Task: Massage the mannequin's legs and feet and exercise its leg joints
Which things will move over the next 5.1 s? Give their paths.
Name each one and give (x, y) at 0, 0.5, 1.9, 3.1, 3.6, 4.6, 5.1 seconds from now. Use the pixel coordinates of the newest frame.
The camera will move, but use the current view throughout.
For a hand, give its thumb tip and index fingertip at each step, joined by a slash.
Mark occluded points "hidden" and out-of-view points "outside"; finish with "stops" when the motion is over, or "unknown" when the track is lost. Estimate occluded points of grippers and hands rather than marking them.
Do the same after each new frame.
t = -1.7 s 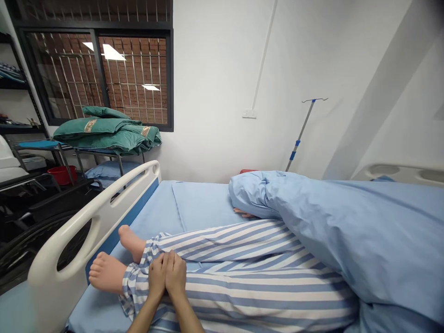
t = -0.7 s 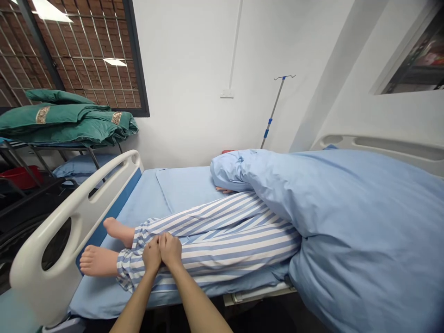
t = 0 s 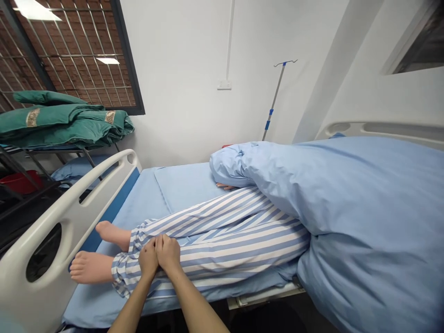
left hand: (157, 242)/(160, 244) (158, 240)/(160, 247) (178, 230)/(182, 238) (191, 227)/(194, 236) (193, 229)/(196, 240) (202, 228)/(204, 239) (210, 225)/(212, 236)
right hand: (161, 236)/(159, 244) (166, 233)/(165, 243) (183, 229)/(177, 239) (193, 228)/(191, 238) (198, 228)/(195, 239) (206, 228)/(204, 238) (215, 226)/(210, 237)

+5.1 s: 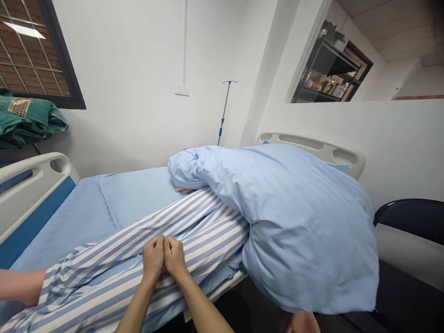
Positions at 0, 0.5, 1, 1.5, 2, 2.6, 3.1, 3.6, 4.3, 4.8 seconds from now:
mannequin leg in striped pajamas: (147, 283) (146, 285) (148, 283) (149, 280) (153, 277) (153, 274) (159, 274) (159, 273) (168, 263) (166, 264)
left hand: (161, 237)/(163, 249) (163, 238)/(168, 249) (172, 237)/(172, 250) (178, 234)/(181, 244) (186, 231)/(189, 240) (190, 232)/(192, 241) (197, 224)/(199, 235) (199, 225)/(202, 235) (208, 219)/(209, 230) (208, 220)/(214, 227)
right hand: (166, 237)/(161, 250) (166, 235)/(163, 248) (177, 233)/(175, 247) (181, 229)/(182, 242) (190, 228)/(190, 240) (193, 224)/(193, 236) (202, 222)/(200, 233) (200, 221)/(200, 231) (213, 215)/(210, 227) (211, 215)/(211, 226)

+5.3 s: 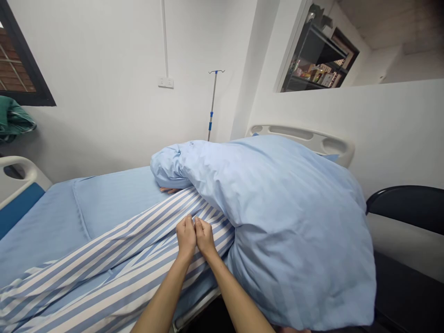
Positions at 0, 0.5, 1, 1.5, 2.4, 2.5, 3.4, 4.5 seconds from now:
mannequin leg in striped pajamas: (132, 289) (133, 289) (118, 308) (111, 309) (104, 313) (103, 314) (96, 317) (100, 312)
left hand: (189, 217)/(192, 229) (193, 220)/(198, 229) (191, 223)/(195, 235) outside outside outside outside/(23, 316) (15, 309)/(34, 312)
right hand: (196, 218)/(195, 230) (196, 214)/(198, 226) (201, 212)/(203, 223) (200, 215)/(202, 224) outside outside outside (16, 302)/(8, 326)

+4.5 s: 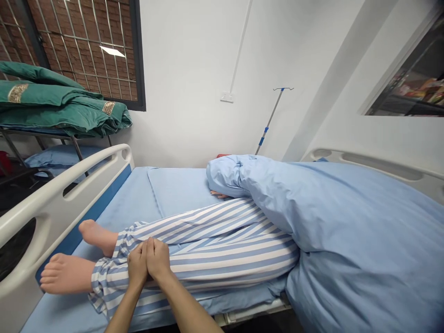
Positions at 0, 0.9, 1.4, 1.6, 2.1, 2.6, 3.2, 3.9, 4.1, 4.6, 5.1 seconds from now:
left hand: (148, 241)/(152, 248) (156, 236)/(157, 246) (163, 243)/(167, 245) (167, 245)/(166, 251) (175, 235)/(177, 243) (181, 240)/(183, 248) (190, 232)/(190, 245) (200, 241)/(201, 250) (200, 241)/(201, 249) (212, 236)/(214, 244) (215, 242)/(217, 248)
right hand: (151, 237)/(145, 250) (165, 236)/(156, 248) (169, 237)/(163, 248) (174, 239)/(169, 250) (181, 234)/(173, 246) (185, 235)/(180, 246) (195, 234)/(189, 246) (206, 237)/(203, 247) (208, 237)/(204, 247) (216, 234)/(211, 245) (223, 234)/(217, 245)

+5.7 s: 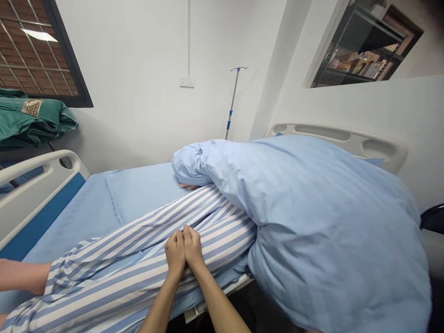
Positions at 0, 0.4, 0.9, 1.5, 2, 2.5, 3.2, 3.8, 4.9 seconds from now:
mannequin leg in striped pajamas: (147, 277) (148, 277) (151, 277) (149, 276) (151, 277) (151, 278) (157, 276) (161, 276) hidden
left hand: (181, 228)/(184, 241) (183, 231)/(187, 242) (190, 225)/(192, 237) (197, 226)/(201, 234) (204, 215)/(206, 226) (208, 218)/(213, 227) (187, 230)/(186, 243) (79, 275)/(79, 286) unknown
right hand: (187, 226)/(185, 237) (185, 223)/(185, 236) (195, 221)/(192, 234) (199, 219)/(199, 229) (211, 217)/(207, 228) (213, 215)/(210, 226) (225, 211)/(226, 222) (221, 215)/(222, 223) (14, 305)/(34, 273)

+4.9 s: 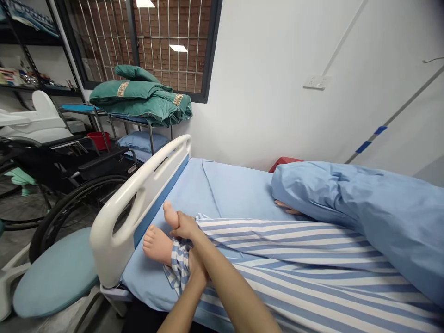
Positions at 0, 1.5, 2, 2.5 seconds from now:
right hand: (170, 236)/(177, 219) (178, 230)/(179, 223) (180, 236)/(179, 221) (183, 236)/(180, 222)

